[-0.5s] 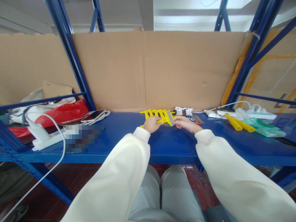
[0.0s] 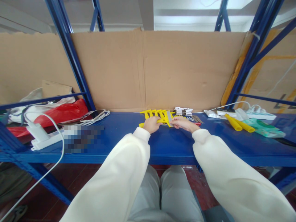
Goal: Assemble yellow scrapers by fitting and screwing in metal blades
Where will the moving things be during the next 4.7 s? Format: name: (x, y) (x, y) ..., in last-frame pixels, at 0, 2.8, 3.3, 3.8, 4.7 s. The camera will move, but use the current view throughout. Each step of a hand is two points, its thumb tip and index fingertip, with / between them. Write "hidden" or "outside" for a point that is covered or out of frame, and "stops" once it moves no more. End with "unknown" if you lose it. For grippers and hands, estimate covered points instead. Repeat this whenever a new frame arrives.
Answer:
yellow clamp plate: hidden hidden (185, 116) (179, 114) hidden
left hand: (160, 122)/(161, 119) (162, 123)/(167, 119) stops
right hand: (166, 122)/(172, 124) (184, 121)/(184, 119) (188, 118)/(187, 115) (183, 110)/(183, 108) unknown

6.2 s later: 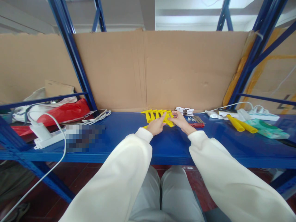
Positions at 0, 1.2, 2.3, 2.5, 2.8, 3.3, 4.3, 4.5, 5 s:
yellow clamp plate: (170, 119) (171, 124) (170, 123) (170, 124) (171, 124) stops
left hand: (164, 123)/(166, 113) (166, 125)/(170, 119) (165, 125)/(170, 120) (165, 125)/(171, 119) (166, 125)/(171, 121) stops
right hand: (166, 119)/(171, 113) (168, 118)/(170, 117) (191, 120)/(188, 120) (191, 121)/(189, 121) (189, 123)/(189, 122) (189, 123)/(190, 121) (180, 115)/(179, 116) (171, 116)/(172, 118) (170, 119)/(170, 120)

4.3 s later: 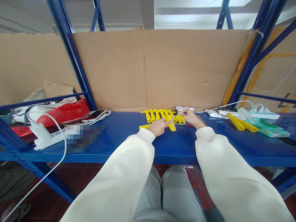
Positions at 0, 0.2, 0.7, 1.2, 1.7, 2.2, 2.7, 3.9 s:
yellow clamp plate: (172, 125) (172, 125) (172, 125) (172, 126) (172, 126) (169, 122) (169, 121) (166, 114)
left hand: (166, 125)/(171, 121) (166, 125)/(171, 121) (166, 126)/(171, 122) (166, 126)/(171, 123) (166, 126)/(171, 123) (164, 123)/(168, 118) (164, 123)/(166, 116) (167, 121)/(166, 118)
right hand: (180, 114)/(179, 115) (171, 115)/(172, 118) (170, 118)/(170, 120) (170, 118)/(170, 120) (170, 116)/(172, 115) (165, 123)/(166, 123) (165, 122)/(166, 124) (195, 119)/(196, 119)

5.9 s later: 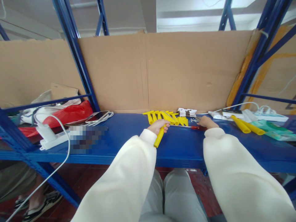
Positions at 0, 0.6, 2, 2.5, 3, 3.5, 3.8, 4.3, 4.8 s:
yellow scraper handle: (162, 130) (162, 130) (163, 129) (163, 130) (156, 127) (149, 127) (150, 127) stops
yellow clamp plate: (167, 117) (167, 117) (167, 116) (167, 116) (158, 114) (150, 114) (152, 115) (153, 115) (154, 115)
red-handled screwdriver: (189, 127) (189, 127) (189, 127) (189, 127) (189, 127) (189, 127) (187, 127) (180, 121) (180, 121)
left hand: (169, 124)/(168, 122) (169, 124)/(168, 122) (170, 121)/(169, 120) (170, 122)/(170, 120) (161, 119)/(161, 117) (154, 120)/(153, 116) (155, 121)/(154, 118) (157, 122)/(156, 119) (158, 122)/(159, 119)

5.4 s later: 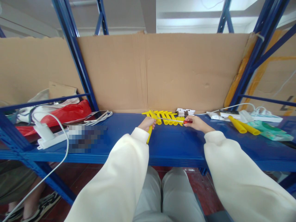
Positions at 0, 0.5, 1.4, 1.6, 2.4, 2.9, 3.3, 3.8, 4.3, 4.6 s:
right hand: (183, 124)/(185, 123) (183, 124)/(185, 123) (184, 120)/(182, 120) stops

